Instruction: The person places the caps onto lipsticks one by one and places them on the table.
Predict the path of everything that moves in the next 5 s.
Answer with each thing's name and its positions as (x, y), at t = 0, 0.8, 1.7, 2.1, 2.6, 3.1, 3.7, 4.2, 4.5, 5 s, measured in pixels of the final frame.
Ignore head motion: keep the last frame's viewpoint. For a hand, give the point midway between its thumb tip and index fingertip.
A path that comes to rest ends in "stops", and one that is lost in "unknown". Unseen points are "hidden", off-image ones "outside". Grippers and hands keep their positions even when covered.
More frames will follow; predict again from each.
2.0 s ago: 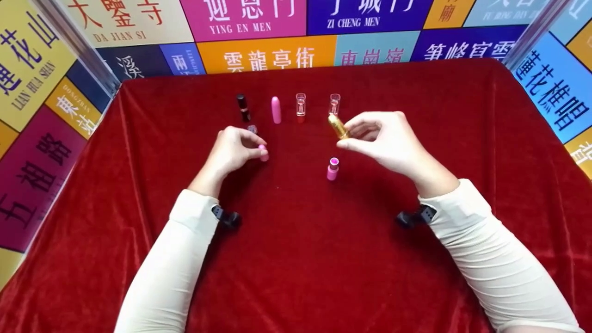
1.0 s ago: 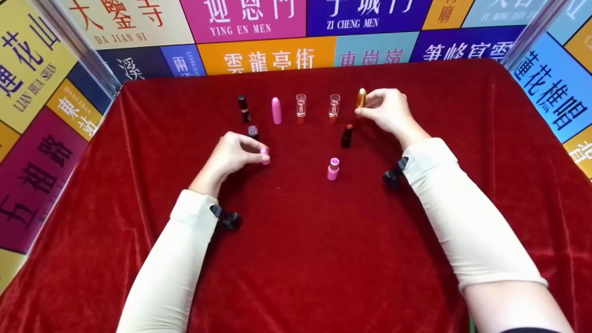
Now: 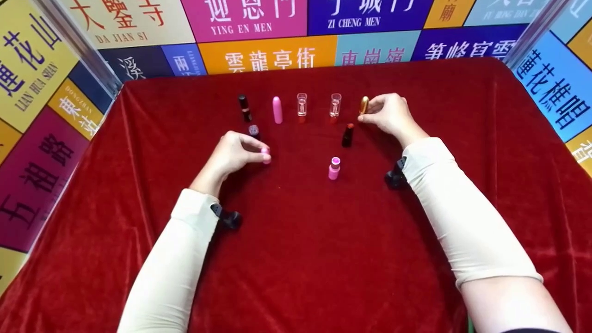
pink lipstick cap: (265, 155) (266, 156) (266, 155) (266, 156) (268, 125) (271, 110) (272, 110) (272, 110) (274, 112) (279, 114)
pink lipstick base: (334, 169) (334, 169) (333, 170) (333, 170) (333, 170) (334, 169) (336, 166) (344, 151) (343, 147) (342, 144)
left hand: (276, 152) (276, 152) (275, 151) (276, 150) (275, 115) (276, 97) (277, 97) (277, 98) (279, 99) (283, 103)
right hand: (367, 111) (354, 114) (335, 169) (335, 169) (335, 170) (336, 169) (340, 167) (349, 154) (348, 150) (346, 148)

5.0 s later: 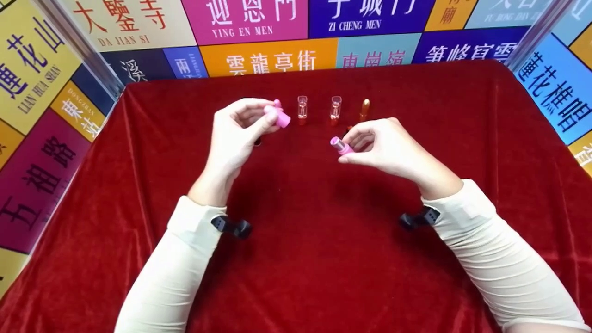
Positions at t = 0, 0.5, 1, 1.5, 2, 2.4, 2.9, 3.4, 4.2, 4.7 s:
pink lipstick cap: (278, 117) (291, 125) (303, 134) (310, 140) (314, 143) stops
pink lipstick base: (342, 147) (335, 149) (332, 150) stops
left hand: (283, 105) (295, 117) (308, 126) (315, 133) (318, 137) stops
right hand: (347, 151) (340, 153) (335, 153) (333, 154) (332, 154) stops

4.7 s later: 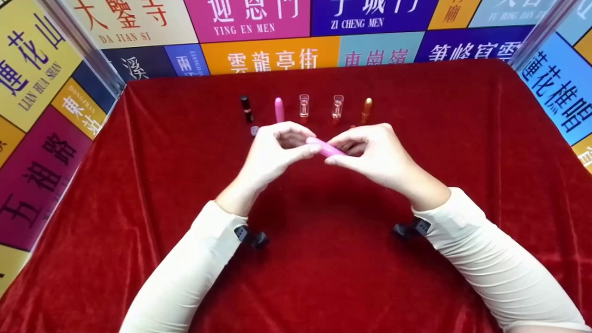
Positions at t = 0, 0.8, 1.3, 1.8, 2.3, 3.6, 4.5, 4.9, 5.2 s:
pink lipstick cap: (318, 145) (322, 139) (323, 138) (354, 106) (393, 90) (393, 104) stops
pink lipstick base: (334, 153) (339, 148) (339, 146) (361, 118) (388, 106) (386, 120) hidden hidden hidden
left hand: (322, 137) (264, 123) (267, 132) (270, 139) (270, 138) (270, 139) (270, 139) (270, 139) (270, 123)
right hand: (330, 150) (334, 145) (336, 142) (362, 111) (394, 94) (398, 95) (354, 134) stops

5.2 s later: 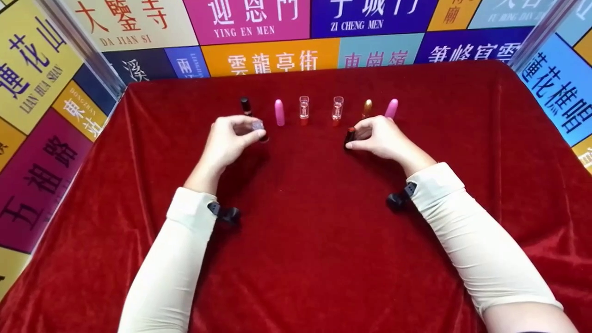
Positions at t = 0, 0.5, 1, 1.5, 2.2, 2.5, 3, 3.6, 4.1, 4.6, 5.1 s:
black lipstick cap with clear top: (261, 130) (263, 113) (260, 103) (261, 102) (263, 103) (267, 105) (276, 111) (284, 116) (292, 123) (299, 128) (302, 131)
black lipstick base with red tip: (350, 139) (349, 139) (354, 134) (345, 131) (339, 135) (338, 135) (333, 136) (330, 138) (327, 139) stops
left hand: (270, 125) (272, 105) (266, 95) (267, 92) (269, 95) (273, 98) (280, 103) (289, 109) (297, 116) (304, 121) (306, 124)
right hand: (354, 137) (355, 137) (359, 132) (353, 133) (350, 138) (347, 139) (344, 140) (340, 140) (337, 141) stops

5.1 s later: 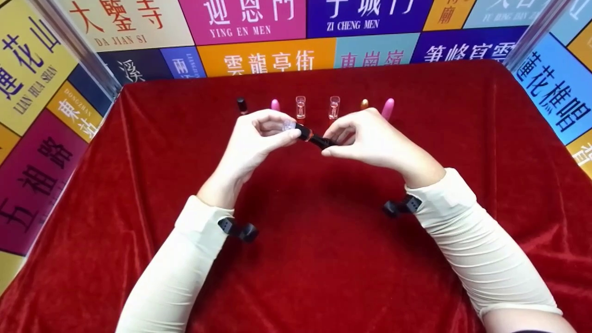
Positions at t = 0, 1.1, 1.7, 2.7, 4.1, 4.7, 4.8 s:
black lipstick cap with clear top: (298, 130) (306, 137) (309, 139) (309, 140) (314, 131) (373, 78) (388, 77)
black lipstick base with red tip: (321, 142) (324, 144) (325, 144) (325, 144) (328, 139) (377, 97) (388, 97)
left hand: (302, 124) (311, 131) (313, 134) (315, 135) (255, 103) unknown
right hand: (330, 144) (327, 145) (325, 144) (324, 144) (330, 136) (378, 88) (390, 85)

